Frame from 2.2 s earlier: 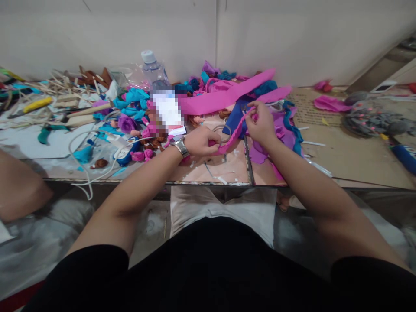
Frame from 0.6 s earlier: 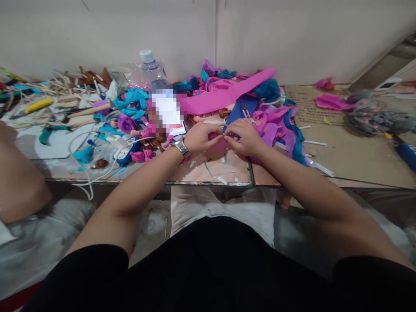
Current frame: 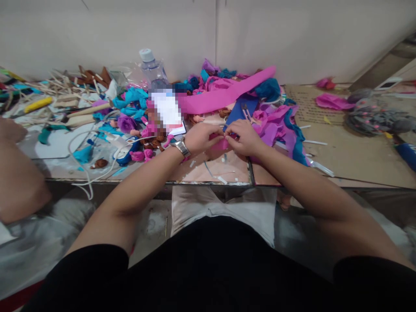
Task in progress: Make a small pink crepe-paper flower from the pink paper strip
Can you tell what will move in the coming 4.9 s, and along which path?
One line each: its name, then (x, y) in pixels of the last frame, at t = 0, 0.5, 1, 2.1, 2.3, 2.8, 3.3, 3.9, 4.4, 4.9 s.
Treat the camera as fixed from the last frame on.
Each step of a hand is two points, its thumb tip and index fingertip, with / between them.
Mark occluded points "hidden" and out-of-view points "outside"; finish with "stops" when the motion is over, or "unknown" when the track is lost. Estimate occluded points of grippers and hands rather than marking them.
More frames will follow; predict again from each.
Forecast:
left hand: (221, 138)/(221, 139) (222, 138)/(221, 139) (222, 138)/(217, 143) (224, 136)/(217, 142) (224, 137)/(219, 141) (215, 132)/(219, 136) (218, 126)/(222, 128) (225, 135)/(221, 137) (223, 137)/(220, 142) (223, 136)/(219, 140)

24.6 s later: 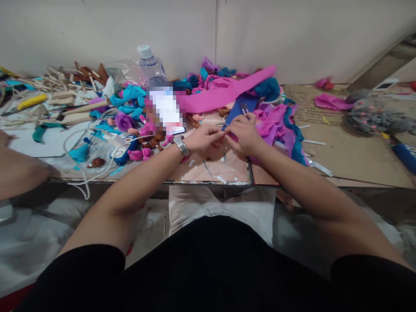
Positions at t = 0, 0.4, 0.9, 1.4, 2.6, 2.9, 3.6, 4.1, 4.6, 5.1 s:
left hand: (230, 133)/(222, 142) (227, 137)/(220, 142) (225, 133)/(220, 140) (224, 135)/(222, 138) (226, 133)/(220, 143) (225, 133)/(218, 143) (223, 136)/(219, 141) (222, 134)/(221, 137) (223, 134)/(220, 135) (225, 131)/(222, 132)

